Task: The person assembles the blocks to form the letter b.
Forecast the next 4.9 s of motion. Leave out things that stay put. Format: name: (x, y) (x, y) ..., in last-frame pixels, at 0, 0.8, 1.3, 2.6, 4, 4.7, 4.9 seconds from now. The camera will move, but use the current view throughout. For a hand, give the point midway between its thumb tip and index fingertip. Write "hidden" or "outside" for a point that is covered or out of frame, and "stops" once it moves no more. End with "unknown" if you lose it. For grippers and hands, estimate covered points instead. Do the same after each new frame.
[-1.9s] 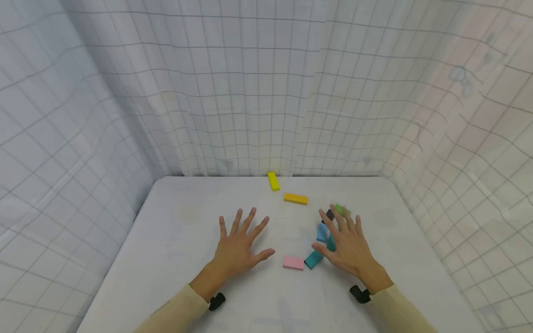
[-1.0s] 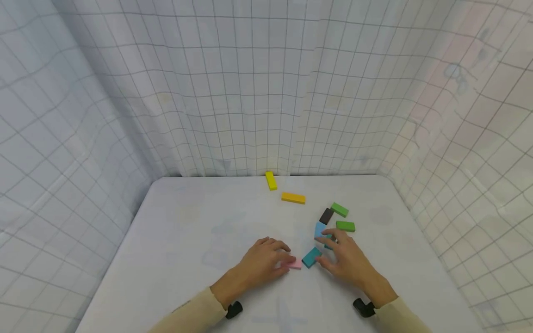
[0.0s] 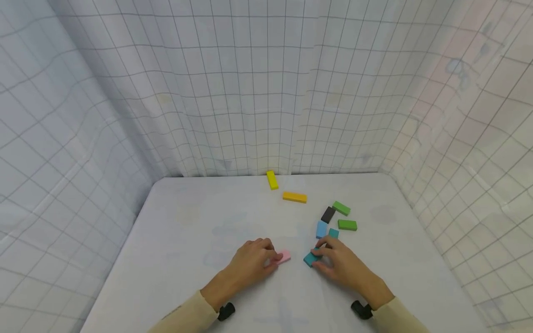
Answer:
pink block: (283, 257) (272, 258) stops
teal block: (311, 258) (311, 258) (311, 257) (312, 257) (290, 239) (276, 236) (274, 236)
left hand: (270, 260) (260, 264) stops
right hand: (303, 258) (303, 258) (302, 260) (302, 259) (282, 240) (268, 238) (265, 237)

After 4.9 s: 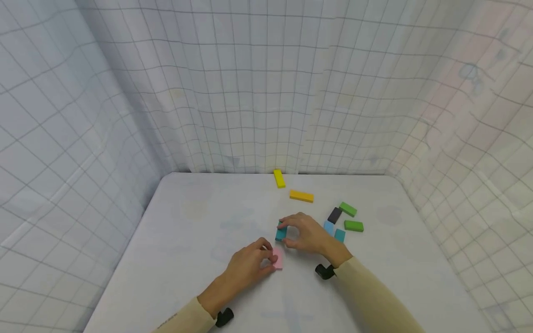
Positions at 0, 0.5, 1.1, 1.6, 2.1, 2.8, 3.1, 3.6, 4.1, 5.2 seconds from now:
right hand: (272, 235) (268, 239) (267, 241) (268, 241) (267, 241) (268, 242) (271, 231) (284, 201) (295, 197) (294, 198)

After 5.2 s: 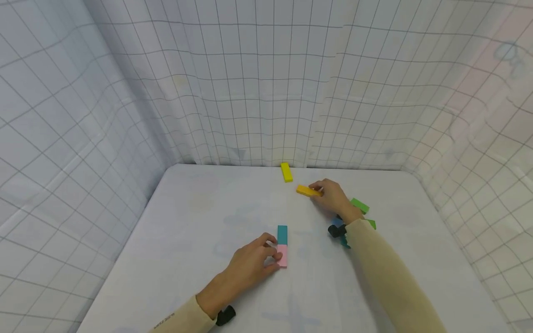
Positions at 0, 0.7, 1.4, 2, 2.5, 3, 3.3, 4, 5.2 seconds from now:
orange block: (308, 191) (306, 193) (300, 197) (292, 199) (285, 203) (285, 208) (284, 208) (282, 211) (282, 213)
right hand: (302, 193) (301, 196) (293, 199) (282, 201) (276, 207) (276, 209) (274, 210) (273, 214) (273, 216)

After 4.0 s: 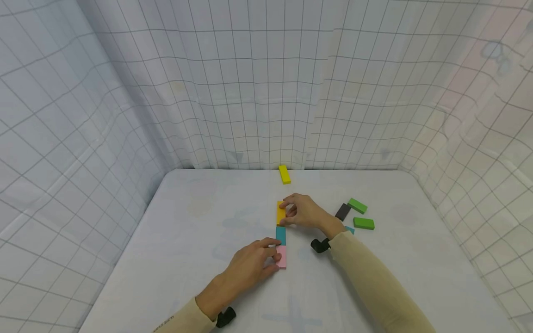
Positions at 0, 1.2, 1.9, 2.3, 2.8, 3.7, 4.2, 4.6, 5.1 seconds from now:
right hand: (271, 216) (272, 218) (272, 217) (273, 217) (273, 213) (277, 191) stops

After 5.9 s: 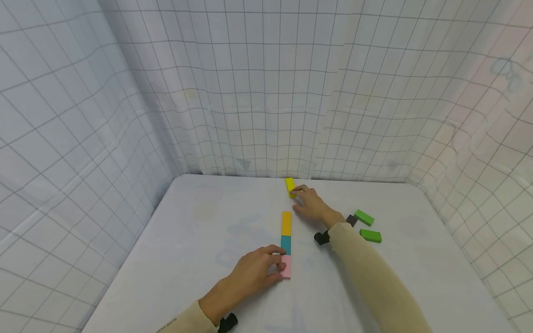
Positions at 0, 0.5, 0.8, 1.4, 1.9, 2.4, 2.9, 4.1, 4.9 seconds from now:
yellow block: (291, 187) (291, 189) (291, 191) (291, 193) (290, 196) (289, 199) stops
right hand: (283, 200) (283, 201) (283, 202) (284, 203) (282, 205) (281, 207) (279, 209) stops

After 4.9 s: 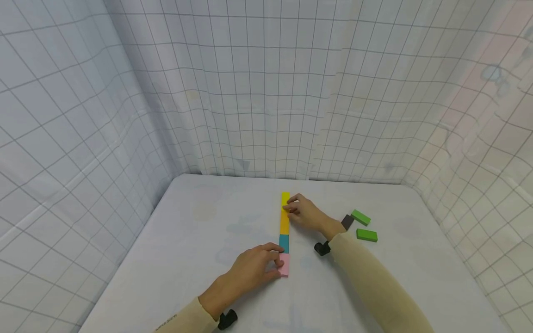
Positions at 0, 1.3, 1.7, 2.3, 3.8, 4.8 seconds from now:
right hand: (277, 211) (278, 213) (282, 213) (286, 214) (313, 216) (324, 234)

